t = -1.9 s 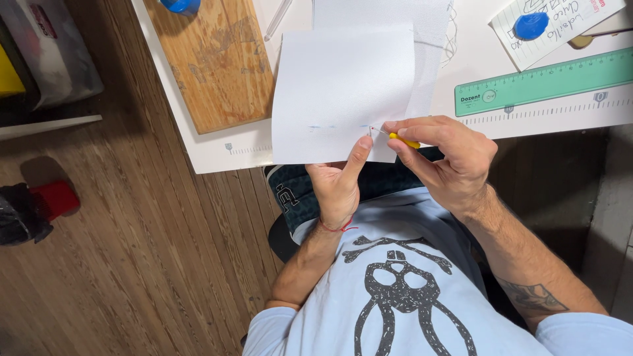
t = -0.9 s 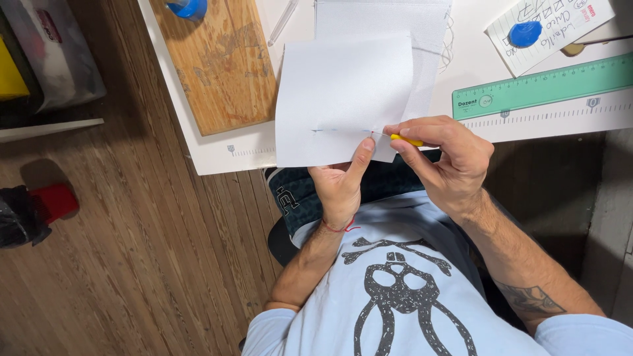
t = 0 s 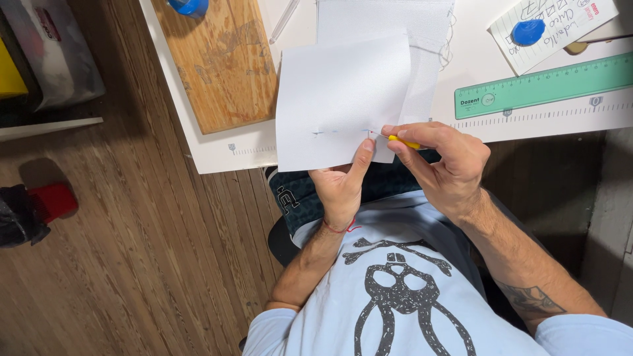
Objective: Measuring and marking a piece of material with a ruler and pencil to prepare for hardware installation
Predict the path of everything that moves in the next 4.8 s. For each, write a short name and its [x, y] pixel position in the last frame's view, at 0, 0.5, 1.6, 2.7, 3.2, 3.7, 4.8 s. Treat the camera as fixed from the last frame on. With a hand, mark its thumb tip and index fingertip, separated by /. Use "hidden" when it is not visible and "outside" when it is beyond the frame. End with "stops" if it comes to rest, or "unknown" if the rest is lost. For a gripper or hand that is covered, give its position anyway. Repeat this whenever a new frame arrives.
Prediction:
yellow seam ripper: [397, 139] [394, 139] [384, 135] [377, 141] [377, 139] [375, 136] [392, 113]
left hand: [373, 143]/[345, 118] [370, 144]/[337, 118] [377, 145]/[349, 116] [360, 139]/[353, 117] stops
right hand: [392, 141]/[398, 134] [391, 138]/[396, 134] [386, 133]/[388, 131] [380, 136]/[385, 144] [379, 134]/[385, 144] [378, 136]/[381, 137] [387, 109]/[384, 104]

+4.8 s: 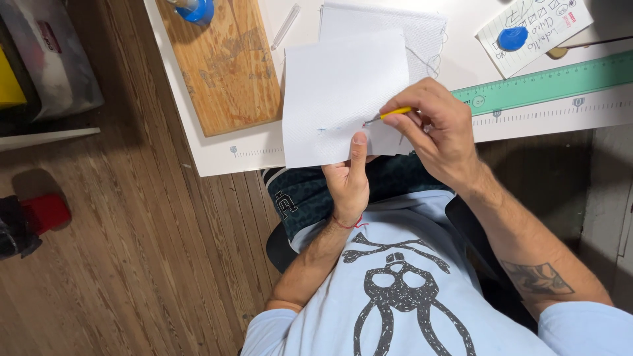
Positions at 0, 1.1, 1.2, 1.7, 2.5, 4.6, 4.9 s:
white marked fabric square: [345, 99] [346, 97] [346, 97] [348, 97] [349, 97] [373, 99] [374, 95]
yellow seam ripper: [390, 114] [380, 102] [380, 104] [383, 108] [410, 82] hidden hidden
left hand: [361, 138]/[355, 119] [357, 131]/[359, 123] [355, 128]/[360, 125] [357, 128]/[365, 124] [356, 139]/[351, 120] [318, 163]/[301, 148] [330, 169]/[313, 156]
right hand: [385, 110]/[382, 105] [372, 107]/[374, 111] [370, 110]/[375, 111] [372, 118]/[373, 115] [407, 86]/[403, 84] unknown

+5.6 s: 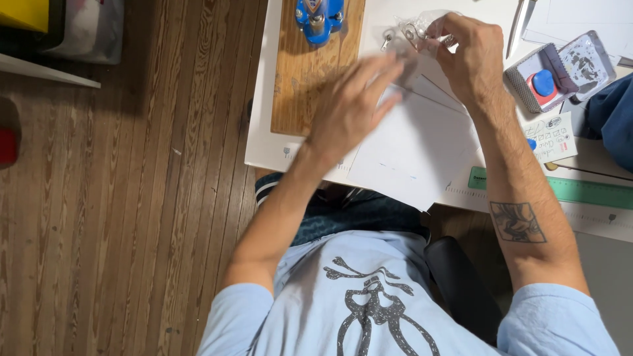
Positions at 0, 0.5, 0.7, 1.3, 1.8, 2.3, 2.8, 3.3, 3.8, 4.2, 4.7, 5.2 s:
clear plastic bag of hardware: [415, 33] [425, 38] [423, 27] [412, 31] [409, 24] [409, 26] [415, 28] [413, 24] [417, 20] [430, 9] [430, 3] [429, 11]
metal eyelet: hidden [441, 40] [453, 37] [448, 69] stops
metal eyelet: hidden [446, 32] [463, 24] [448, 56] stops
left hand: [398, 96]/[402, 65] [394, 31]/[394, 43] [382, 25]/[390, 31] [375, 24]/[387, 19] [373, 26]/[387, 27] [372, 31]/[388, 20] [381, 33]/[389, 28] [372, 25]/[388, 16] [389, 27]/[390, 29] [396, 19]/[397, 17] [399, 8]/[396, 11] [399, 16]/[400, 15]
right hand: [411, 41]/[431, 39] [437, 39]/[446, 38] [454, 33]/[462, 31] [452, 41]/[459, 32] [415, 16]/[409, 10] [410, 28]/[427, 22] [426, 22]/[423, 20] [425, 20]/[438, 17] [423, 6]/[428, 17] outside outside [406, 15]/[414, 10]

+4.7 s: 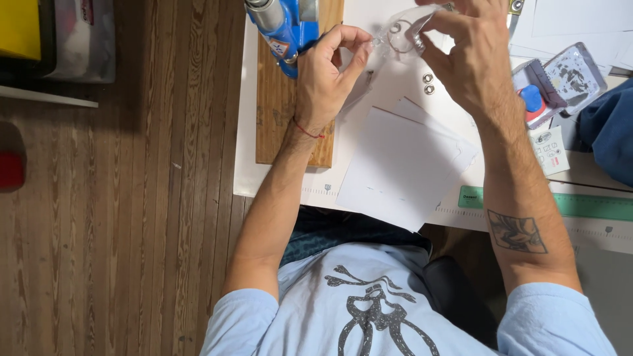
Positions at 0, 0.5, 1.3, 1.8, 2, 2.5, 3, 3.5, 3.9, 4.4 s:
white marked fabric square: [404, 168] [404, 168] [404, 168] [404, 168] [404, 170] [399, 177] [405, 184] [397, 182] [402, 181] [390, 187]
clear plastic bag of hardware: [402, 35] [400, 41] [396, 35] [390, 41] stops
metal eyelet: [429, 90] [429, 90] [429, 90] [429, 90] [429, 90] [429, 89] [409, 137] [388, 187] [372, 199] [366, 200]
thin metal washer ring: hidden hidden [460, 66] [441, 76] stops
thin metal washer ring: hidden hidden [462, 64] [444, 73] stops
left hand: [369, 45]/[367, 46] [370, 51]/[372, 48] [374, 67]/[398, 59] [374, 142]/[384, 118] [372, 143]/[375, 115] [373, 142]/[383, 117] [368, 212]/[361, 190] [364, 216]/[364, 207] [361, 202]/[368, 200] [383, 201]/[382, 197]
right hand: [400, 33]/[404, 29] [377, 48]/[386, 43] [460, 61]/[461, 63] [449, 73]/[448, 71] [450, 73]/[446, 67] [431, 94]/[434, 85] [436, 99]/[438, 101] [392, 191]/[393, 188] [376, 200]/[381, 202] [392, 204]/[398, 188]

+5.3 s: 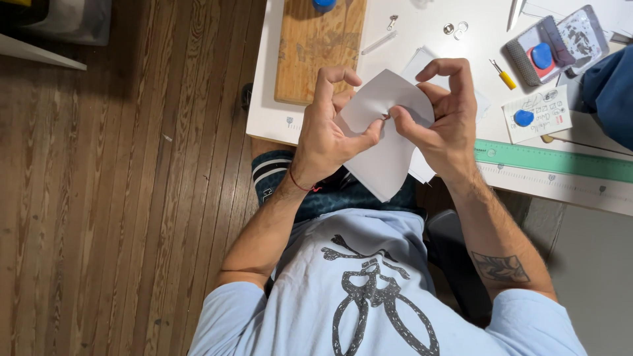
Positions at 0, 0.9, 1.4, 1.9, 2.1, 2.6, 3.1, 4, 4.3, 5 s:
white marked fabric square: [384, 133] [321, 34] [324, 31] [320, 27] [319, 31] [328, 25] [337, 22] [321, 27] stops
thin metal washer ring: [459, 34] [459, 34] [459, 34] [459, 34] [459, 34] [459, 34] [458, 34] outside outside outside
left hand: [381, 120]/[358, 86] outside outside outside outside outside outside outside outside outside
right hand: [392, 106]/[426, 85] outside outside outside outside outside [461, 37]/[465, 27] outside outside outside

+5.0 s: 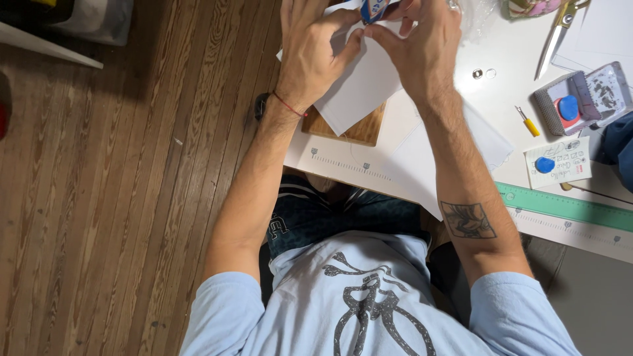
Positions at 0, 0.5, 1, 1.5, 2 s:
white marked fabric square: [353, 69] [361, 69] [355, 69] [358, 71] [375, 69]
left hand: [362, 28]/[359, 18] [362, 28]/[352, 30] [366, 25]/[350, 31] [366, 24]/[360, 20] [373, 33]/[359, 17]
right hand: [362, 28]/[402, 11] [373, 24]/[407, 13] [372, 28]/[404, 8] [387, 38]/[413, 28] unknown

